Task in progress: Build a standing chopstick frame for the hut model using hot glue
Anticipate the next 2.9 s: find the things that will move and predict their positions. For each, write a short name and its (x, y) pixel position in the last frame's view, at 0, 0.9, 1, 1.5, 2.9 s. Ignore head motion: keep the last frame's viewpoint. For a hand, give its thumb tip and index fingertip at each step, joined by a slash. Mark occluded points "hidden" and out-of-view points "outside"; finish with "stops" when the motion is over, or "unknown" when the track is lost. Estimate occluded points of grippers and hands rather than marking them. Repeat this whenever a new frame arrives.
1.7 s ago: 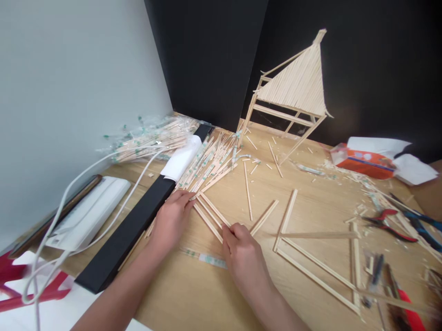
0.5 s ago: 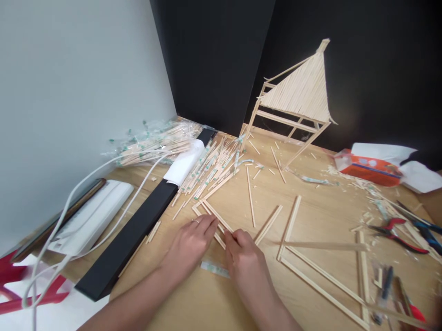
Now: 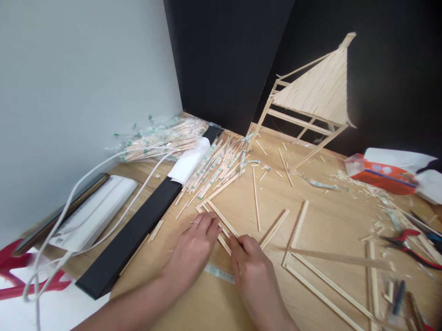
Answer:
wooden chopstick: (221, 227) (223, 230) (223, 230) (228, 232) (260, 295)
left hand: (214, 231)/(218, 221) (216, 231)/(220, 223) (216, 232)/(220, 223) (219, 232)/(220, 221) (286, 313)/(294, 303)
right hand: (237, 250)/(227, 243) (241, 254)/(232, 246) (250, 257)/(240, 247) (265, 277)/(255, 269) outside

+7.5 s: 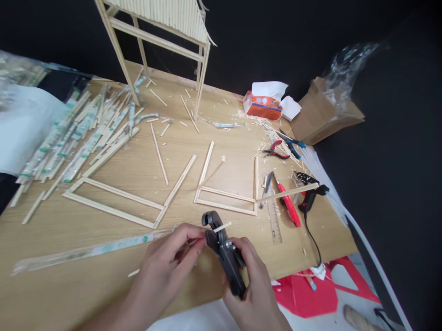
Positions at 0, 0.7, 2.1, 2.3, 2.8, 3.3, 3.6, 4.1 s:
wooden chopstick: (181, 248) (183, 250) (182, 253) (185, 256) (183, 258) (173, 265) (173, 249) (175, 244)
dark grey cutting pliers: (225, 253) (230, 257) (228, 254) (229, 259) (229, 259) (227, 252) (260, 252) (257, 242)
left hand: (199, 241)/(203, 244) (203, 243)/(206, 246) (201, 247)/(204, 252) (200, 253)/(206, 255) (200, 254)/(207, 257) (211, 250)/(212, 251) (203, 233)/(202, 227) (199, 220)/(193, 218)
right hand: (231, 280)/(226, 247) (238, 285)/(227, 252) (233, 278)/(230, 248) (234, 280)/(230, 250) (232, 281)/(227, 254) (230, 270)/(227, 267) (259, 269)/(263, 245) (251, 264)/(265, 226)

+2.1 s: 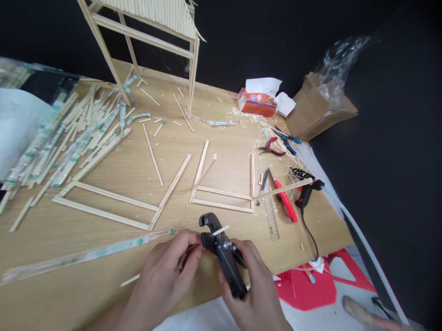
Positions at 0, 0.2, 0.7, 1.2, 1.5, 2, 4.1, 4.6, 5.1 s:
wooden chopstick: (177, 255) (181, 257) (178, 259) (169, 266) (167, 251) (168, 245) (186, 257) (215, 212) (200, 201)
dark grey cutting pliers: (224, 253) (225, 258) (224, 258) (224, 251) (259, 250) (256, 240) (276, 206) stops
black hot glue gun: (307, 183) (307, 183) (307, 183) (307, 183) (307, 183) (307, 183) (356, 247) (346, 242) (271, 237)
U-shaped chopstick frame: (223, 193) (223, 193) (223, 193) (223, 193) (223, 193) (223, 193) (223, 193) (220, 173) (220, 158)
left hand: (196, 247)/(200, 252) (196, 253)/(201, 255) (195, 255)/(203, 257) (207, 249)/(208, 251) (198, 233)/(198, 227) (193, 220)/(188, 219) (209, 226)/(204, 229) (235, 179)/(230, 186) (225, 174)/(220, 178)
right hand: (230, 277)/(226, 247) (231, 278)/(227, 249) (230, 279)/(224, 253) (228, 268)/(225, 266) (257, 266)/(261, 242) (249, 261)/(262, 223) (313, 237)/(305, 242) (308, 241)/(298, 242) (255, 238)/(253, 237)

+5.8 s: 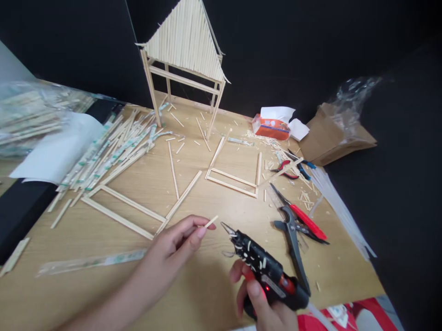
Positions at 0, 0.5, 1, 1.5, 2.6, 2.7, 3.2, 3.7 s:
wooden chopstick: (181, 248) (182, 248) (182, 247) (182, 245) (183, 247) (183, 247) (175, 229) (157, 210)
black hot glue gun: (266, 268) (260, 265) (259, 264) (257, 263) (263, 265) (259, 268) (271, 271) (214, 280)
left hand: (206, 229)/(210, 230) (206, 230)/(211, 229) (206, 228)/(210, 227) (206, 228)/(210, 228) (207, 229)/(211, 228) (206, 228)/(210, 229) (183, 203)/(192, 201) (159, 192)/(163, 181)
right hand: (247, 278)/(235, 273) (239, 280)/(236, 280) (238, 277)/(239, 283) (236, 277)/(236, 280) (239, 275)/(240, 275) (235, 278)/(238, 277) (261, 293)/(249, 284) (202, 300)/(206, 303)

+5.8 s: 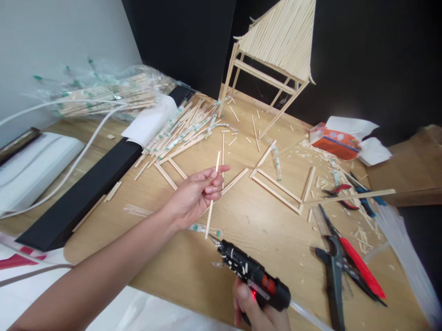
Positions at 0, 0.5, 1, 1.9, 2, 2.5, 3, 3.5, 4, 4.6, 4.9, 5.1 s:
wooden chopstick: (213, 195) (213, 194) (211, 191) (213, 196) (211, 205) (182, 202) (178, 185) (175, 184) (174, 183) (178, 185) (182, 188) (186, 190)
black hot glue gun: hidden hidden (297, 245) (315, 248) stops
left hand: (220, 179)/(228, 169) (220, 179)/(228, 168) (215, 175)/(223, 165) (210, 178)/(217, 170) (211, 182)/(218, 176) (181, 180)/(187, 177) (143, 156)/(153, 159) (149, 159)/(160, 163) (152, 160)/(161, 163) (165, 166)/(173, 165) (169, 167)/(175, 166) (180, 180)/(186, 181)

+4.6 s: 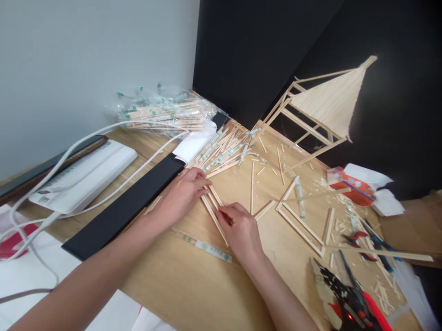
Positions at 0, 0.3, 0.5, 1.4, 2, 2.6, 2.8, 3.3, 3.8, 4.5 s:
wooden chopstick: (216, 208) (219, 211) (223, 214) (218, 207) stops
black hot glue gun: (340, 294) (340, 294) (340, 294) (340, 294) (340, 294) (340, 294) (340, 294) (340, 294) (340, 294) (357, 310)
left hand: (208, 187)/(212, 186) (212, 189)/(215, 187) (220, 203)/(223, 205) (233, 228)/(233, 227) (233, 228)/(231, 228) (233, 227)/(233, 229) (234, 228)/(234, 229) (235, 230)/(238, 226) (226, 236)/(234, 212) (230, 229)/(238, 215)
right hand: (221, 212)/(215, 210) (250, 214)/(244, 214) (253, 226)/(246, 223) (248, 231)/(240, 228) (249, 231)/(240, 229) (248, 231)/(240, 228) (247, 231)/(239, 228) (248, 232)/(240, 226) (301, 277)/(289, 269) (342, 324)/(348, 317)

